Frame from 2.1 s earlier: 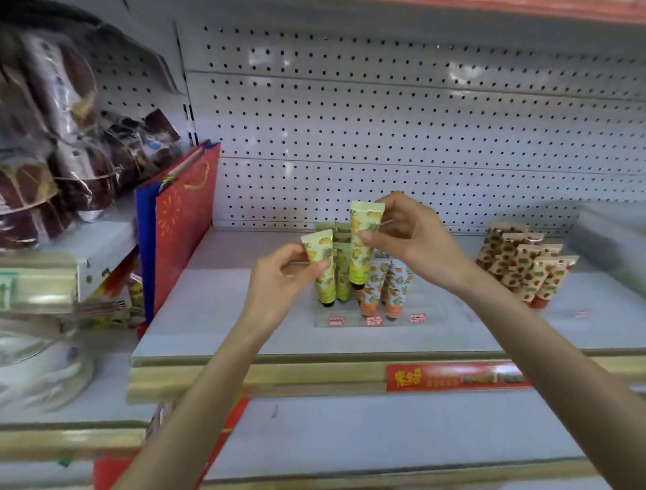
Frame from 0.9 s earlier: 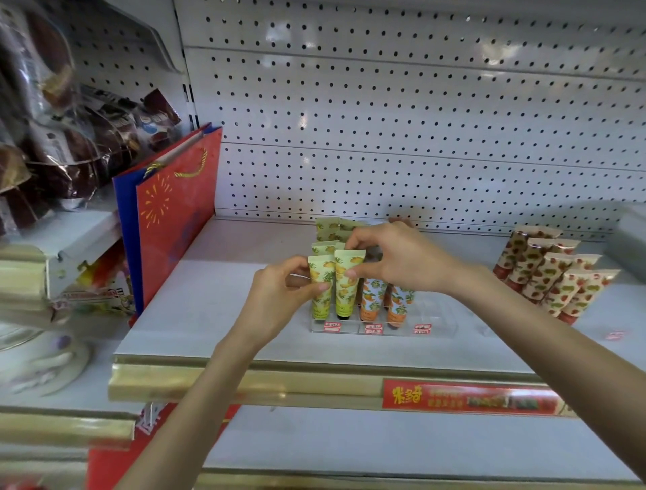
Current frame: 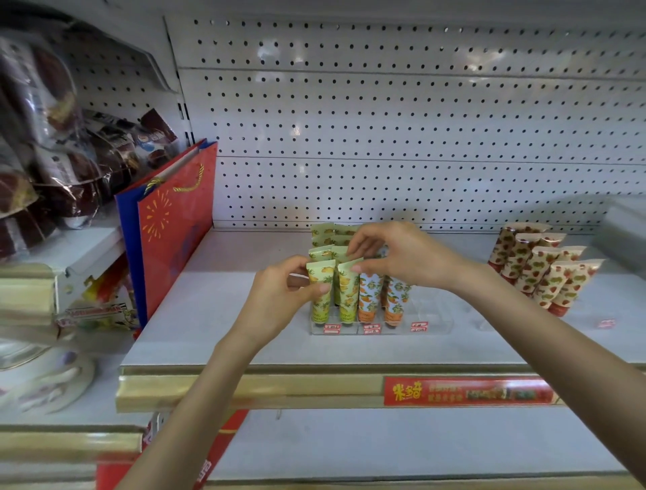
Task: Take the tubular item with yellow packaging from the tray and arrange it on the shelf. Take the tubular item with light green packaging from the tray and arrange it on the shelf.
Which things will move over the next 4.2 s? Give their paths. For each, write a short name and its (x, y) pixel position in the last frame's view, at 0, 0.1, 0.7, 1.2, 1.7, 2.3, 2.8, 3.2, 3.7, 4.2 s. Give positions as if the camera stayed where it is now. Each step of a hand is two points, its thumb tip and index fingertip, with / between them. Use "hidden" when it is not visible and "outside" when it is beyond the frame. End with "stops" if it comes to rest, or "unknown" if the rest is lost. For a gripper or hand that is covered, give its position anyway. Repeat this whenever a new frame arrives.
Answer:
left hand: (330, 285)/(327, 269) (328, 282)/(322, 266) (321, 247)/(297, 204) (399, 255)/(369, 200) (573, 284)/(516, 226) outside outside outside outside outside
right hand: (345, 270)/(346, 256) (348, 256)/(350, 249) (434, 243)/(452, 196) (517, 296)/(529, 237) outside outside outside outside outside outside

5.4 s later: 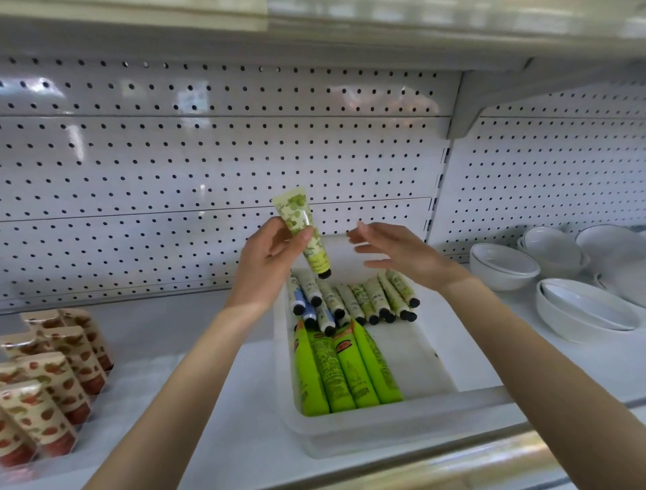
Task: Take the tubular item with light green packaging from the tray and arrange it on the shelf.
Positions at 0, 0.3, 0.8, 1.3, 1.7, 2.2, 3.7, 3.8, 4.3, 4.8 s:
light green hand cream tube: (303, 231) (302, 246) (300, 252) (300, 254) (276, 264) (181, 299) outside outside hidden outside
light green hand cream tube: (393, 296) (393, 296) (389, 295) (371, 290) (331, 269) (233, 293) outside outside outside outside
left hand: (311, 230)/(312, 223) (306, 239)/(310, 235) (305, 247)/(309, 244) (305, 248)/(308, 245) (283, 255)/(285, 249) (195, 281)/(197, 271) outside outside outside outside
right hand: (357, 230)/(346, 239) (384, 276)/(385, 265) (394, 303)/(396, 295) (366, 293)/(369, 279) (327, 269)/(325, 252) (242, 276)/(241, 258) outside outside outside outside

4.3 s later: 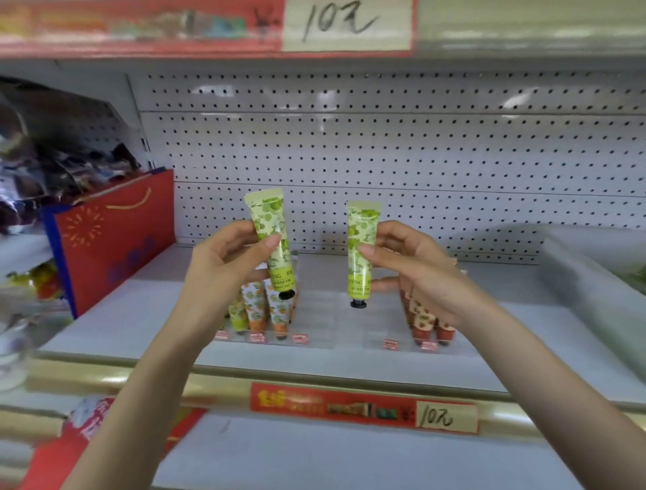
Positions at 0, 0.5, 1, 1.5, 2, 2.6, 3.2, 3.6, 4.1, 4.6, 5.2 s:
light green hand cream tube: (273, 242) (288, 223) (315, 244) (314, 265) stops
light green hand cream tube: (360, 253) (336, 244) (337, 248) (330, 264) (330, 269) stops
left hand: (277, 237)/(278, 230) (294, 219)/(288, 205) (322, 245)/(313, 234) (319, 264)/(307, 250) (316, 265)/(300, 249) (316, 262)/(304, 256) (319, 258)/(315, 250) (293, 207)/(290, 198) (263, 225)/(248, 189) (343, 262)/(323, 216) (559, 303)/(485, 250)
right hand: (364, 252)/(354, 238) (334, 242)/(337, 233) (334, 247)/(338, 242) (327, 264)/(330, 254) (328, 270)/(329, 259) (330, 270)/(330, 260) (329, 272)/(332, 262) (335, 220)/(340, 213) (348, 237)/(376, 204) (474, 290)/(502, 240) outside

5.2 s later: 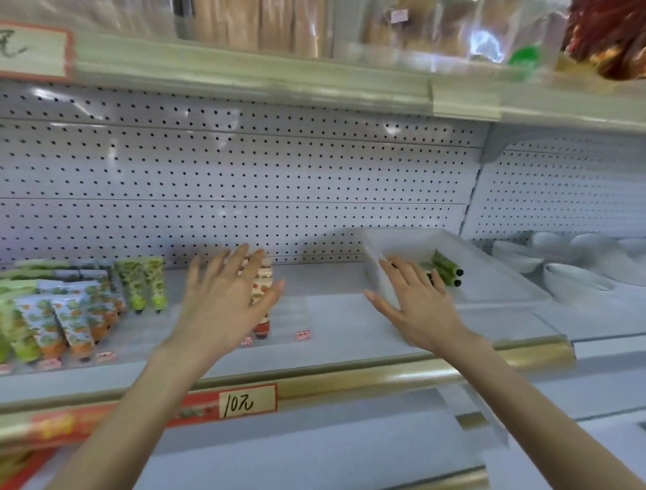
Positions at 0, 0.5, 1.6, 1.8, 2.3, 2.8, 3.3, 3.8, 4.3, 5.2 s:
light green hand cream tube: hidden hidden (449, 263) (440, 260) (415, 227) (409, 216) (397, 215) (394, 219) (391, 227) (366, 231)
light green hand cream tube: hidden hidden (431, 272) (431, 272) (431, 272) (431, 272) (431, 272) (431, 272) (421, 255) (404, 222)
left hand: (282, 283)/(261, 248) (351, 247)/(336, 220) (413, 238)/(397, 225) (409, 234)/(395, 224) (404, 229)/(396, 223) (416, 216)/(413, 214) (399, 212)/(402, 210) (396, 215)/(400, 213) (390, 219)/(395, 219) (369, 227)/(371, 222)
right hand: (368, 293)/(380, 255) (395, 266)/(403, 247) (453, 257)/(446, 260) (449, 264)/(447, 266) (417, 241)/(416, 236) (410, 237)/(411, 230) (438, 261)/(435, 257) (440, 273)/(436, 262) (420, 260)/(416, 253) (401, 221)/(394, 215)

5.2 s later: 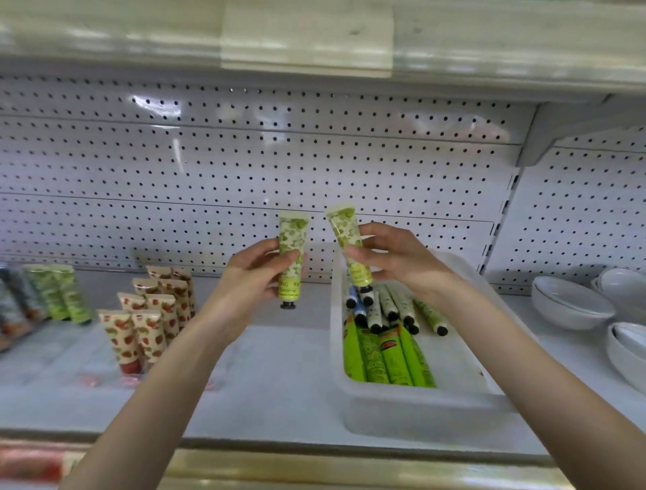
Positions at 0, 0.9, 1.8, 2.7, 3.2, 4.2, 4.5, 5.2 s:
light green hand cream tube: (291, 259) (131, 266) outside outside (15, 290) (26, 304) stops
light green hand cream tube: (350, 250) (172, 269) (34, 282) (18, 276) (51, 292) (53, 303) stops
left hand: (295, 253)/(300, 247) (117, 261)/(141, 249) outside outside (14, 289)/outside (17, 297)/(9, 295) (17, 292)/(24, 289) outside
right hand: (345, 249)/(342, 238) (160, 267)/(178, 256) (15, 285)/(48, 268) (7, 276)/(27, 266) (43, 292)/(59, 283) (42, 304)/(58, 292) (44, 306)/(60, 295) (33, 288)/(53, 278)

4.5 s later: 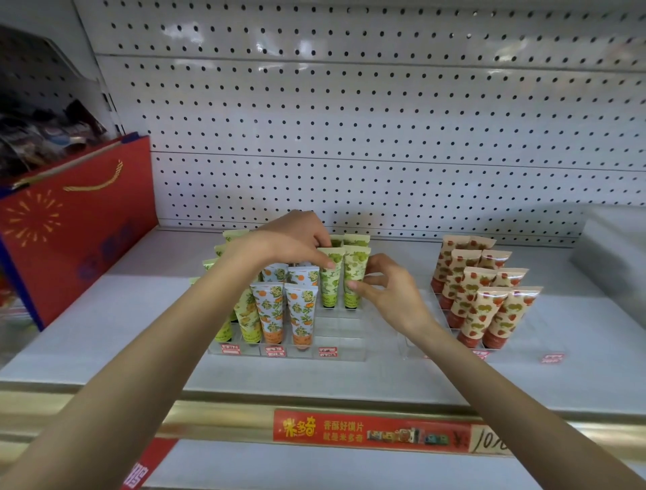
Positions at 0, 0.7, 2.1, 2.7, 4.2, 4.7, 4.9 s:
left hand: (339, 265)/(326, 262) (317, 234)/(311, 232) (578, 318)/(474, 226) outside/(617, 227) outside outside outside
right hand: (345, 278)/(354, 267) (356, 261)/(363, 250) outside outside outside outside outside

